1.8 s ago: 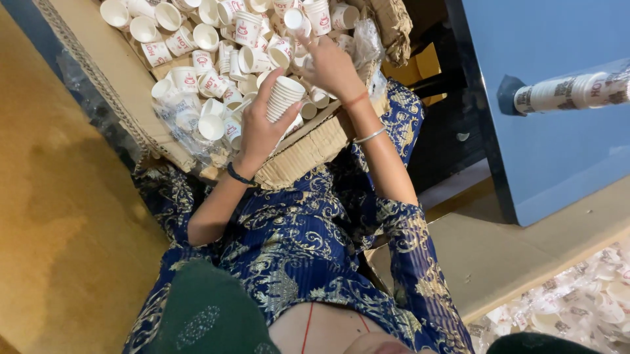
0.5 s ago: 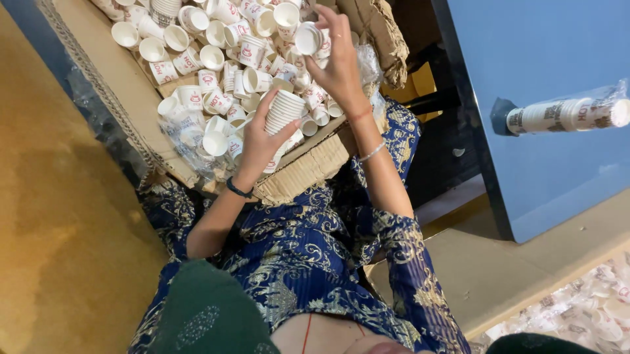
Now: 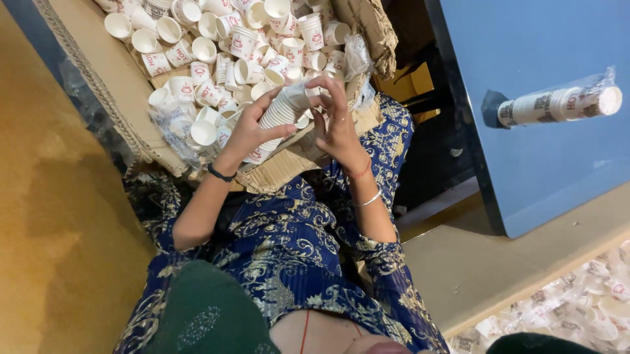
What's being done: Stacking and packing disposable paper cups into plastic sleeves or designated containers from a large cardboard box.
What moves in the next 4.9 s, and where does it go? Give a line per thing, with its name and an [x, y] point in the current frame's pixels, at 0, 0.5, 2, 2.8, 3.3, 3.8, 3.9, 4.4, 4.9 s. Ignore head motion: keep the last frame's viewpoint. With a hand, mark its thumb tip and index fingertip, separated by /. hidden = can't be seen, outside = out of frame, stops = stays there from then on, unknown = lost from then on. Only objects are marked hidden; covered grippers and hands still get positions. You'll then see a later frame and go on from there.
tall stack of paper cups: [279, 118] [308, 140] [422, 112] [379, 92] [356, 107] [342, 101] [337, 102] [336, 98] [339, 119]
clear plastic sleeve: hidden hidden hidden [282, 20] [273, 15] [279, 32] [280, 28] [312, 32] [320, 43]
left hand: [289, 124]/[282, 85] [307, 168]/[327, 115] unknown
right hand: [312, 115]/[326, 78] [318, 143]/[322, 96] [439, 141]/[445, 102] [399, 111]/[373, 85] [381, 119]/[359, 103] [364, 113]/[347, 90] [351, 120]/[345, 89] [349, 117]/[352, 86] [348, 144]/[341, 85]

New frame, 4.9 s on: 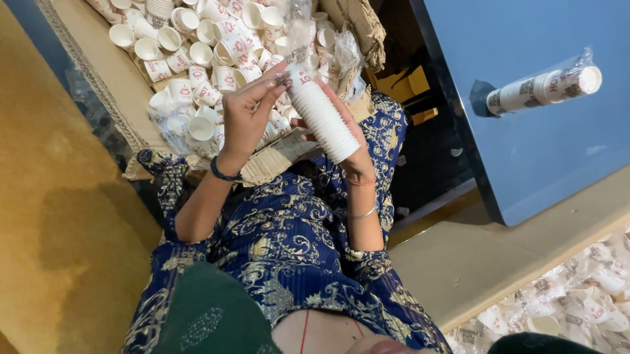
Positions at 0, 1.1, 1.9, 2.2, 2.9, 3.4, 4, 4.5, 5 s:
tall stack of paper cups: [321, 114] [345, 92] [329, 105] [325, 102] [306, 99] [485, 119] [573, 128] [572, 113] [572, 113]
clear plastic sleeve: [299, 39] [346, 91] [329, 107] [325, 105] [306, 99] [485, 119] [576, 128] [576, 113] [576, 113]
left hand: [281, 89]/[282, 76] [340, 166]/[339, 162] [318, 126]/[317, 106] [314, 127]/[312, 117] [316, 138]/[320, 129] [321, 155]/[325, 141] [320, 161]/[333, 163] unknown
right hand: [330, 138]/[323, 80] [347, 117]/[371, 100] [338, 132]/[346, 126] [335, 146]/[334, 139] [331, 146]/[335, 127] [436, 127]/[476, 118] [517, 137]/[558, 152] [539, 156]/[566, 181] [495, 141]/[537, 147]

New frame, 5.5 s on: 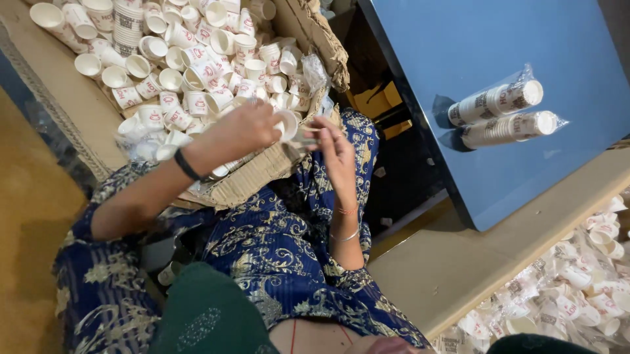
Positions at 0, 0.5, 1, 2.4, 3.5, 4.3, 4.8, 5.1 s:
stack of paper cups: [282, 125] [290, 156] [290, 148] [297, 146] [266, 128] [281, 144] [280, 146] [266, 131]
left hand: [268, 128]/[268, 129] [274, 157]/[291, 131] [273, 148]/[285, 128] [266, 144]/[285, 118] [279, 143]/[263, 102] [284, 152]/[285, 128] [284, 155]/[290, 126] [276, 140]/[267, 113]
right hand: [323, 132]/[318, 118] [301, 147]/[297, 140] [308, 148]/[300, 137] [317, 145]/[313, 136] [333, 138]/[338, 128] [323, 138]/[323, 133] [294, 139]/[294, 130] [283, 139]/[291, 121]

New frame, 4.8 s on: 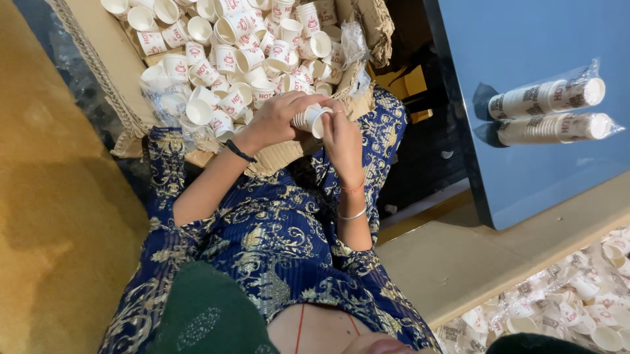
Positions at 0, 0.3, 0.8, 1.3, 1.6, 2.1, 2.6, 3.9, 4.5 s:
stack of paper cups: [309, 119] [296, 102] [275, 104] [294, 117] [293, 107] [293, 104] [263, 73] [292, 98] [271, 97]
left hand: [312, 129]/[324, 100] [305, 112]/[300, 83] [279, 121]/[272, 95] [307, 120]/[312, 95] [305, 114]/[307, 83] [300, 108]/[298, 89] [285, 82]/[255, 47] [305, 115]/[300, 77] [291, 94]/[264, 62]
right hand: [324, 114]/[325, 104] [314, 112]/[323, 94] [330, 106]/[332, 98] [331, 101]/[332, 96] [340, 106]/[340, 101] [339, 104]/[338, 97] [293, 81]/[293, 62] [312, 100]/[309, 97] [307, 69]/[300, 63]

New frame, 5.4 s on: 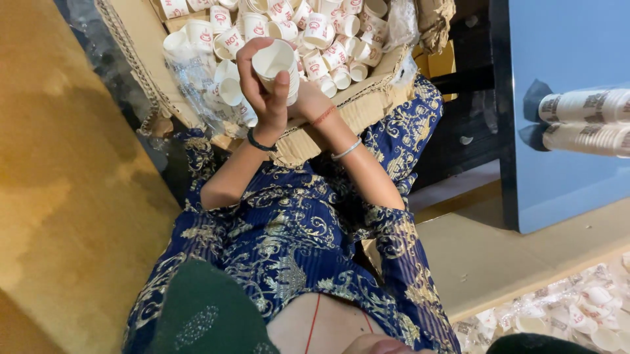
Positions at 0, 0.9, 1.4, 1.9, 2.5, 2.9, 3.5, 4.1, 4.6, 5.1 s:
stack of paper cups: [277, 71] [299, 76] [305, 70] [319, 74] [331, 100] [333, 96] [337, 100] stops
short stack of paper cups: hidden [356, 71] [342, 100] [371, 101] [376, 115] [380, 115] [377, 122] [374, 120] [381, 119] [384, 121]
left hand: [284, 74]/[265, 42] [304, 45]/[314, 35] [314, 52]/[320, 42] [341, 85]/[329, 58] [343, 112]/[346, 84] [340, 112]/[346, 78] [347, 111]/[354, 77] [335, 98]/[353, 77] [336, 98]/[353, 76] [325, 93]/[349, 76]
right hand: [271, 104]/[267, 86] [377, 70]/[367, 49] [392, 89]/[351, 68] [374, 102]/[382, 87] [378, 114]/[383, 102] [389, 114]/[393, 105] [377, 117]/[384, 105] [382, 112]/[386, 103] [382, 113]/[391, 102] [392, 110]/[404, 107]

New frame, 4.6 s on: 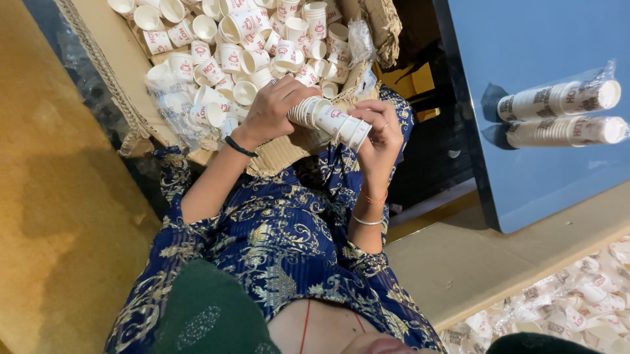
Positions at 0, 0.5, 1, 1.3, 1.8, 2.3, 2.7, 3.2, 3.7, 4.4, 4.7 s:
stack of paper cups: [307, 112] [308, 112] [309, 116] [310, 119] [280, 84] [287, 92] [288, 86] [267, 81] [259, 85] [262, 82] [270, 86]
short stack of paper cups: [346, 128] [351, 130] [354, 129] [325, 123] hidden hidden hidden hidden hidden hidden hidden
white paper cup with red print: hidden hidden hidden hidden [298, 33] [305, 75] [300, 73] hidden hidden hidden hidden
white paper cup with red print: hidden hidden hidden hidden hidden hidden hidden [291, 10] [267, 44] [263, 62] hidden
left hand: [306, 114]/[318, 92] [296, 110]/[314, 92] [308, 117]/[316, 94] [308, 119]/[313, 98] [292, 94]/[273, 63] [293, 105]/[278, 71] [292, 102]/[274, 69] [282, 95]/[220, 52] [279, 94]/[235, 52] [285, 95]/[241, 51] [288, 102]/[256, 54]
right hand: [347, 122]/[354, 112] [356, 119]/[366, 115] [356, 126]/[354, 101] [331, 116]/[321, 77] [286, 53]/[287, 44] [310, 58]/[304, 50] [322, 18]/[321, 17] [305, 19]/[306, 15] [277, 55]/[280, 47] [306, 83]/[311, 71] [310, 63]/[303, 57]

